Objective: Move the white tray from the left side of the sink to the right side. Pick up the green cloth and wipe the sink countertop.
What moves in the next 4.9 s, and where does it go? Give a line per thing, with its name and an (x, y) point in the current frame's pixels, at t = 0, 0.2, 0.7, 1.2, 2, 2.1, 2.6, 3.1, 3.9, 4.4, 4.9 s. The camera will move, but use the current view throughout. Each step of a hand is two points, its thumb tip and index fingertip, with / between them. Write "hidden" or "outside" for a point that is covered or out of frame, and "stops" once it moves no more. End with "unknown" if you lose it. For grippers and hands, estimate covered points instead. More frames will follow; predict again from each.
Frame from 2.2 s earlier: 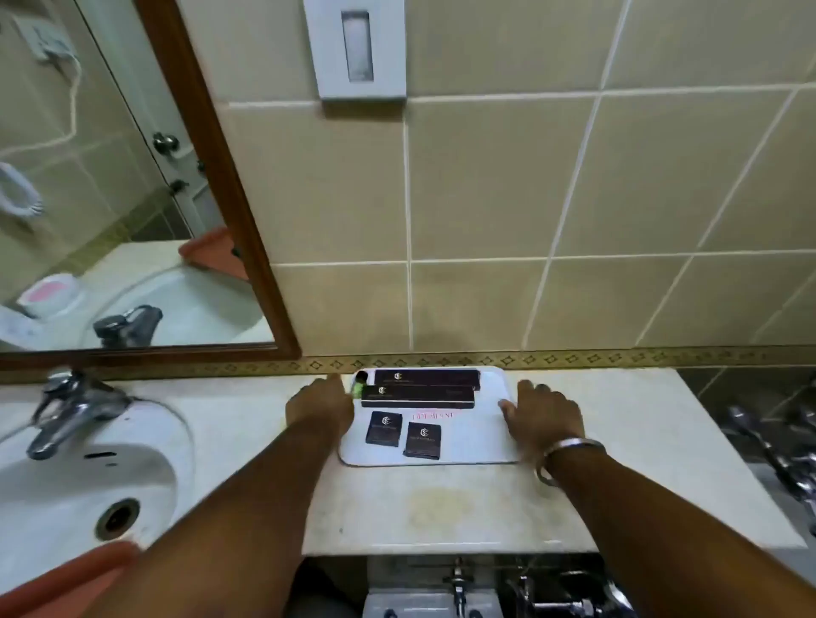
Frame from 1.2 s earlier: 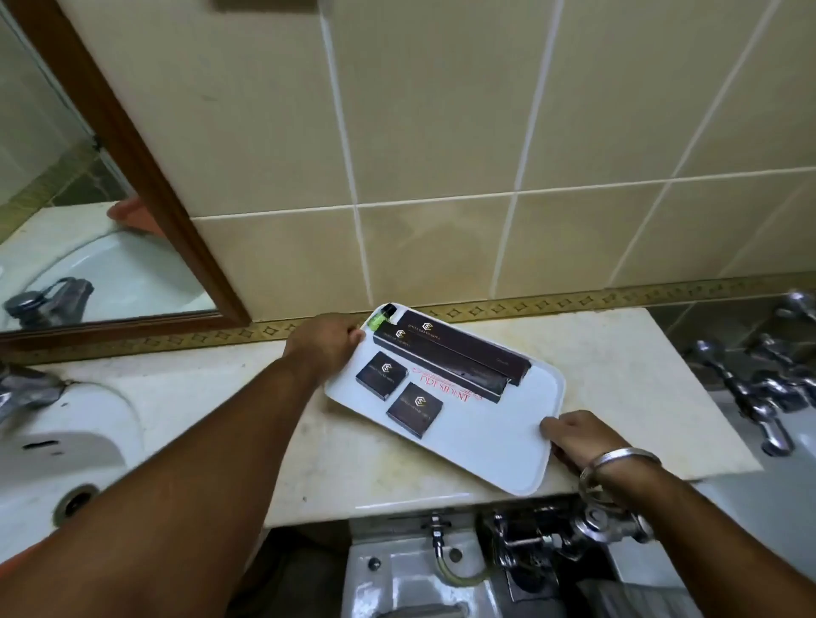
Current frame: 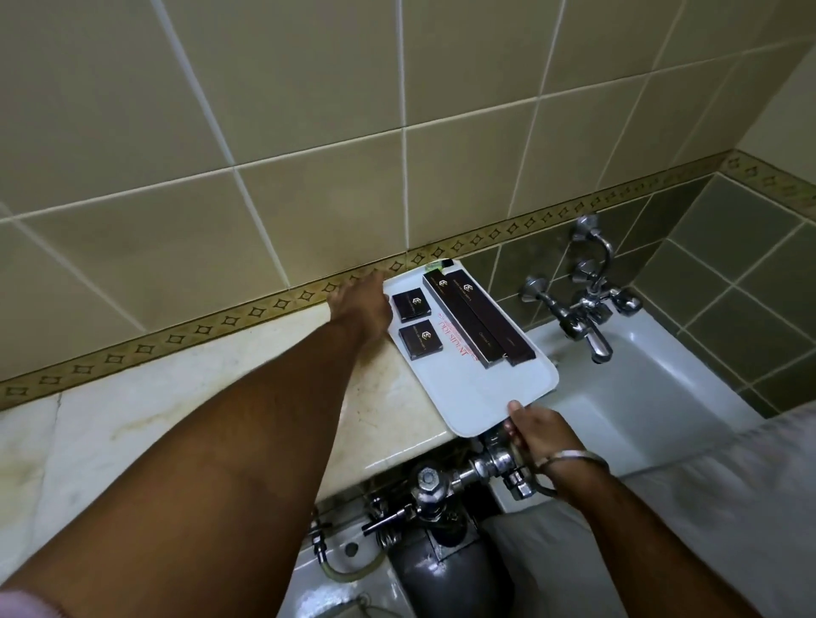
white tray with toiletries: (467, 347) (468, 321) stops
green cloth: hidden hidden outside outside (152, 526) (240, 450) (269, 420) (193, 517) (181, 403) (176, 409) (141, 430)
left hand: (382, 297)/(386, 277) (340, 359)/(335, 318) outside outside (64, 508)/(71, 515) (99, 449)/(106, 439) outside outside outside outside outside
right hand: (511, 400)/(507, 437) (495, 476)/(498, 519) outside outside (212, 499)/(202, 487) (281, 457)/(280, 441) (243, 419)/(253, 371) (191, 566)/(150, 548) (157, 428)/(129, 398) (138, 436)/(116, 398) (121, 454)/(88, 427)

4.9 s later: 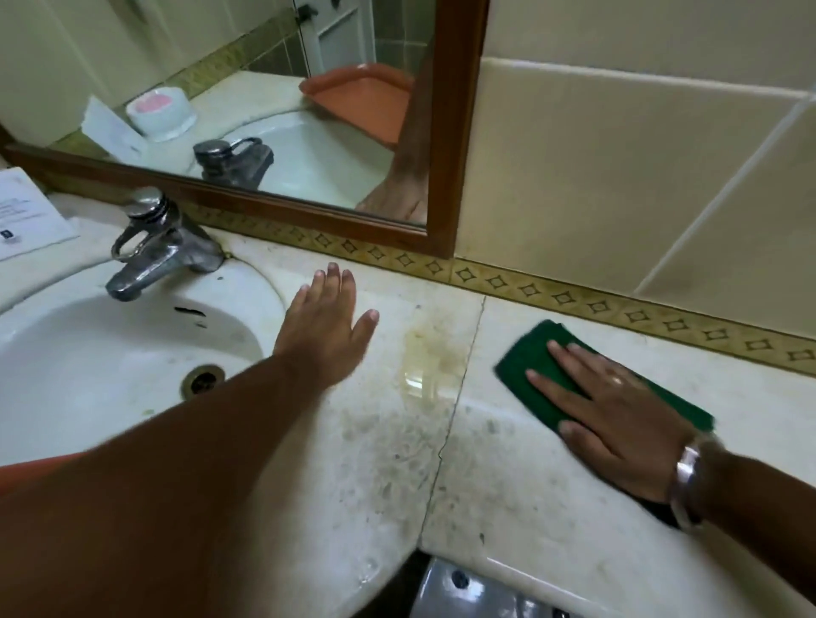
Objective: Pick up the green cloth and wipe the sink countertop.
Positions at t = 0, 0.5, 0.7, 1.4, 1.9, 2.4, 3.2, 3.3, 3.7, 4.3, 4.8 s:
green cloth: (594, 410) (536, 521) (520, 354) (421, 476) (406, 480) (439, 440) outside outside (802, 492) outside (811, 580)
left hand: (371, 312)/(347, 274) (363, 307)/(349, 271) (362, 308)/(347, 272) (363, 309)/(354, 274) (363, 310)/(354, 274) (364, 309)/(355, 273) (422, 333)/(398, 299) (548, 400)/(528, 345) (624, 416)/(609, 360) (635, 416)/(621, 358) (639, 416)/(624, 356)
right hand: (554, 417)/(528, 361) (518, 578)/(471, 513) (498, 362)/(466, 322) (397, 510)/(359, 453) (378, 509)/(343, 454) (405, 459)/(380, 402) outside outside (740, 451)/(760, 392) (743, 571)/(751, 485) (726, 544)/(737, 462)

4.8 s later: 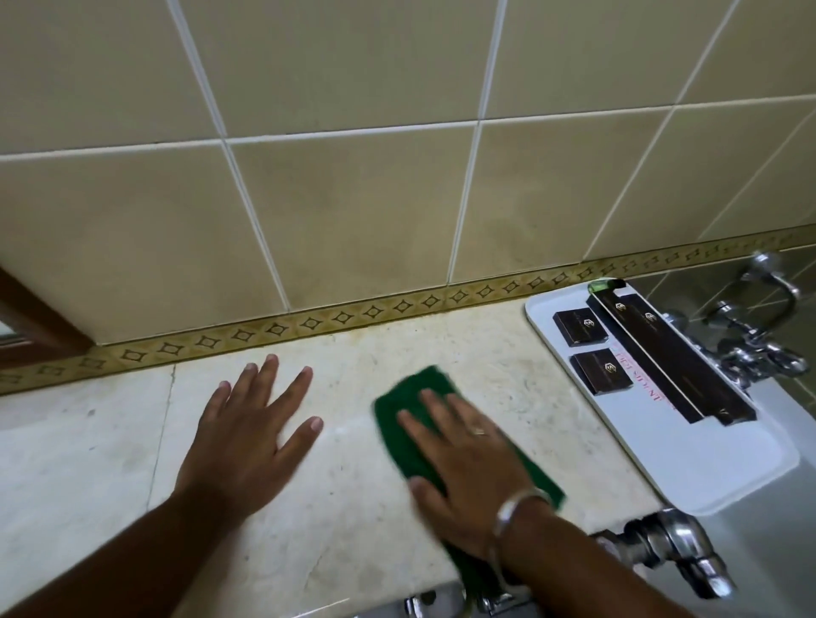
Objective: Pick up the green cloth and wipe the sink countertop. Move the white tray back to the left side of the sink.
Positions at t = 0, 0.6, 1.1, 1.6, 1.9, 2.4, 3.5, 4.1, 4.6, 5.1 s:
white tray with toiletries: (655, 389) (655, 389) (655, 389) (655, 389) (655, 389) (655, 389) (661, 391) (528, 412) (371, 398) (362, 393)
green cloth: (462, 469) (519, 433) (499, 390) (429, 458) (322, 418) (53, 489) hidden (69, 485) (69, 485) (66, 475)
left hand: (313, 414)/(305, 362) (313, 415)/(304, 365) (312, 414)/(304, 366) (293, 404)/(293, 363) (274, 405)/(269, 366) outside (537, 306)/(506, 315) (372, 454)/(386, 492) (251, 497)/(258, 528) outside
right hand: (409, 478)/(403, 407) (469, 421)/(474, 361) (441, 373)/(446, 328) (451, 448)/(460, 387) (306, 406)/(314, 347) (108, 461)/(112, 409) (710, 489)/(709, 533) (665, 456)/(701, 491) (489, 376)/(494, 381) (222, 398)/(249, 385)

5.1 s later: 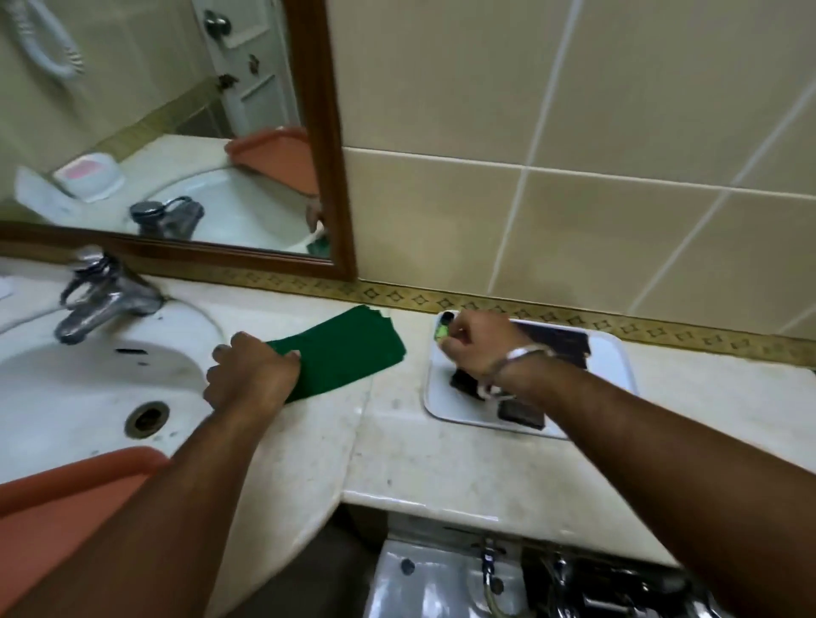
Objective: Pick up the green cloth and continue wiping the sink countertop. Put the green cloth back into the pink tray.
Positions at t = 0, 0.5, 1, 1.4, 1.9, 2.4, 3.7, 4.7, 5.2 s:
green cloth: (329, 354) (319, 353) (769, 553) outside (792, 411) (768, 399) outside (648, 508) outside
left hand: (297, 349)/(251, 354) (285, 357)/(272, 356) (703, 539)/(687, 501) (751, 511)/(692, 443) (724, 511)/(681, 448) (724, 514)/(681, 447) (786, 543)/(687, 446) (573, 509)/(556, 479) outside
right hand: (442, 339)/(453, 338) (358, 330)/(380, 335) outside outside (774, 412)/(767, 378) (729, 388)/(742, 356) (796, 566)/(755, 499) (714, 503)/(697, 493) outside/(66, 611)

